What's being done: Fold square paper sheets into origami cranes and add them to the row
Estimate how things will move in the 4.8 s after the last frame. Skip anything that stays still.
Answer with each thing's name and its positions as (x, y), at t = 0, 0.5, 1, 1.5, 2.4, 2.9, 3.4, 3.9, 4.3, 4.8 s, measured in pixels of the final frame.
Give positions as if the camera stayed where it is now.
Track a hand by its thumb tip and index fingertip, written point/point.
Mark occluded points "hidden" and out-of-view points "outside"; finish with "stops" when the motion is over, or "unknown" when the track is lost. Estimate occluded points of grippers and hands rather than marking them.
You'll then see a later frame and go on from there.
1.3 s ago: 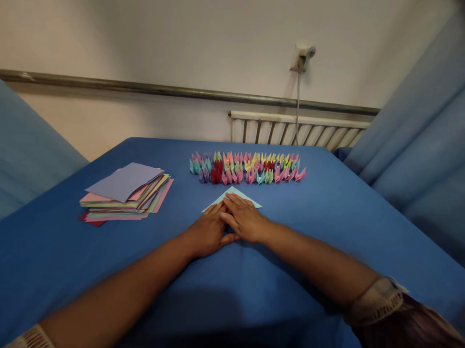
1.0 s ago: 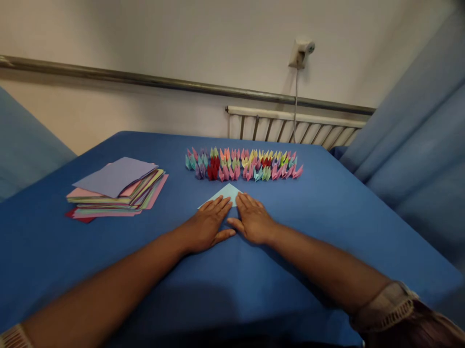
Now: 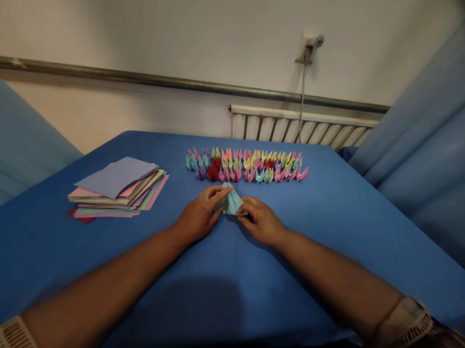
light blue origami paper: (232, 201) (235, 210) (236, 220) (236, 205) (238, 206) (236, 205) (237, 207) (239, 205) (230, 199) (228, 199)
left hand: (221, 208)/(233, 188) (222, 213)/(227, 217) (217, 219)/(231, 211) (224, 212)/(221, 213) (225, 213)/(227, 201) (219, 209)/(225, 195) (228, 212)/(231, 206) (225, 207)/(226, 209) (216, 203)/(219, 195) (246, 228)/(243, 201)
right hand: (239, 218)/(237, 217) (251, 217)/(232, 202) (255, 220)/(246, 217) (256, 217)/(253, 213) (250, 213)/(256, 209) (248, 215)/(252, 199) (245, 207)/(244, 212) (247, 202)/(247, 209) (240, 212)/(233, 198) (229, 236)/(225, 210)

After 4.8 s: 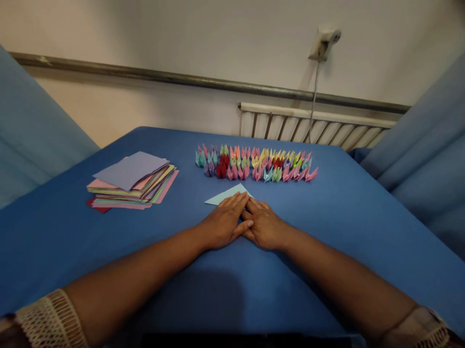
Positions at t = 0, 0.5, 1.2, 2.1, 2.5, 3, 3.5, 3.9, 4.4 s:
light blue origami paper: (235, 195) (236, 197) (241, 199) (237, 198) (238, 194) (238, 196) (235, 188) (237, 200) (245, 212)
left hand: (253, 225)/(250, 198) (239, 220)/(230, 191) (246, 230)/(242, 198) (235, 223)/(223, 193) (242, 239)/(243, 204) (230, 205)/(227, 181) (226, 190)/(224, 188) (226, 199)/(223, 194) (238, 253)/(250, 205)
right hand: (236, 232)/(233, 206) (236, 231)/(233, 206) (260, 225)/(268, 204) (236, 213)/(252, 191) (234, 221)/(235, 202) (251, 202)/(249, 198) (251, 193)/(253, 187) (250, 200)/(252, 188) (258, 204)/(251, 198)

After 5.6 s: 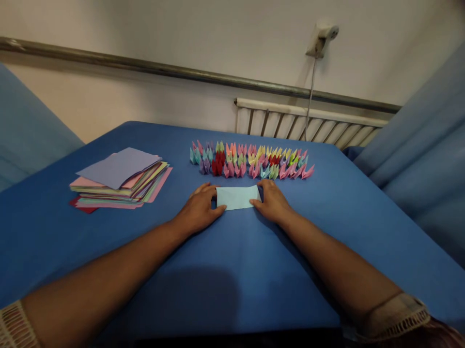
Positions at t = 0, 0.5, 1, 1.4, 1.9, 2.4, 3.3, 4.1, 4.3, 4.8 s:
left hand: (225, 207)/(222, 197) (246, 243)/(245, 200) (233, 230)/(221, 196) (247, 235)/(243, 198) (241, 232)/(237, 194) (233, 216)/(235, 196) (221, 205)/(229, 200) (225, 203)/(222, 207) (227, 199)/(224, 201) (248, 226)/(247, 195)
right hand: (252, 199)/(256, 182) (226, 233)/(228, 201) (239, 215)/(251, 191) (230, 222)/(229, 199) (247, 203)/(254, 186) (247, 201)/(256, 190) (252, 192)/(245, 185) (266, 182)/(261, 176) (251, 205)/(241, 195) (229, 233)/(228, 201)

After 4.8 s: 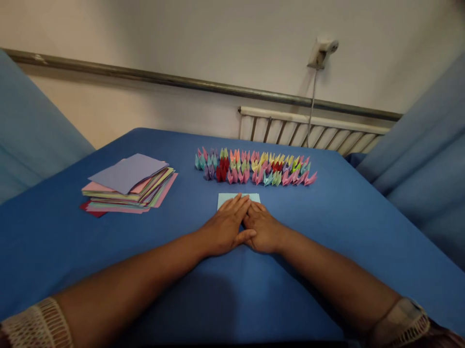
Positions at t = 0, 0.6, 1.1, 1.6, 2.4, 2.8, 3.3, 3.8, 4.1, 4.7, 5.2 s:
light blue origami paper: (239, 200) (238, 203) (239, 200) (238, 202) (235, 203) (235, 204) (235, 200) (236, 188) (240, 189) (237, 184) (242, 192)
left hand: (252, 232)/(252, 201) (238, 235)/(228, 201) (251, 241)/(246, 202) (225, 202)/(219, 185) (226, 207)/(224, 190) (225, 208)/(224, 192) (226, 199)/(218, 180) (228, 184)/(228, 184) (232, 188)/(232, 187) (231, 187)/(231, 184) (239, 197)/(237, 191)
right hand: (234, 238)/(233, 207) (236, 230)/(247, 200) (233, 226)/(234, 202) (255, 198)/(258, 188) (244, 206)/(255, 193) (242, 209)/(253, 193) (243, 198)/(251, 196) (252, 185)/(246, 187) (257, 182)/(253, 192) (249, 191)/(248, 187) (243, 196)/(243, 192)

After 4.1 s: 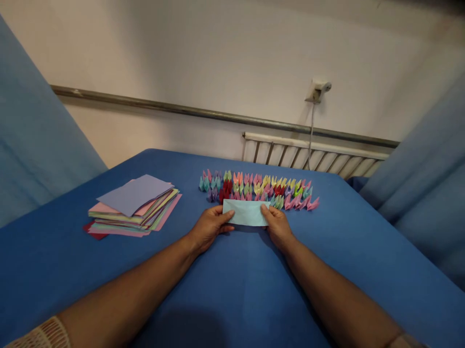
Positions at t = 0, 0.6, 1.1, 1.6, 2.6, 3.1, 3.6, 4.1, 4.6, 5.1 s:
light blue origami paper: (246, 213) (243, 208) (248, 216) (251, 218) (249, 219) (250, 214) (246, 207) (247, 211) (245, 226) (257, 236)
left hand: (238, 212)/(238, 210) (237, 211)/(237, 207) (245, 222)/(242, 216) (247, 223)/(242, 221) (242, 213)/(238, 208) (240, 215)/(241, 200) (241, 220)/(243, 210) (241, 223)/(244, 212) (236, 226)/(244, 216) (244, 250)/(258, 240)
right hand: (263, 206)/(259, 216) (255, 216)/(254, 211) (248, 221)/(248, 216) (246, 224)/(246, 215) (254, 212)/(253, 222) (257, 210)/(254, 213) (257, 215)/(250, 207) (252, 221)/(251, 213) (250, 236)/(247, 226) (266, 252)/(260, 238)

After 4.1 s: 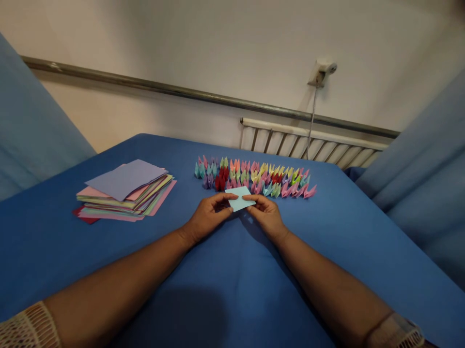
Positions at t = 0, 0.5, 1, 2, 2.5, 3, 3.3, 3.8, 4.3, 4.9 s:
light blue origami paper: (240, 198) (238, 213) (250, 222) (250, 222) (253, 221) (253, 221) (254, 220) (251, 221) (253, 222) (255, 225)
left hand: (235, 210)/(238, 199) (229, 213)/(238, 203) (237, 235)/(251, 226) (244, 222)/(241, 224) (244, 229)/(254, 229) (252, 238)/(256, 232) (249, 230)/(255, 230) (250, 237)/(253, 225) (242, 229)/(251, 226) (246, 225)/(247, 227)
right hand: (245, 208)/(244, 200) (243, 222)/(241, 213) (258, 237)/(253, 224) (261, 230)/(259, 231) (260, 243)/(254, 234) (259, 226)/(256, 224) (259, 219)/(252, 215) (264, 227)/(252, 210) (259, 235)/(255, 235) (263, 224)/(265, 229)

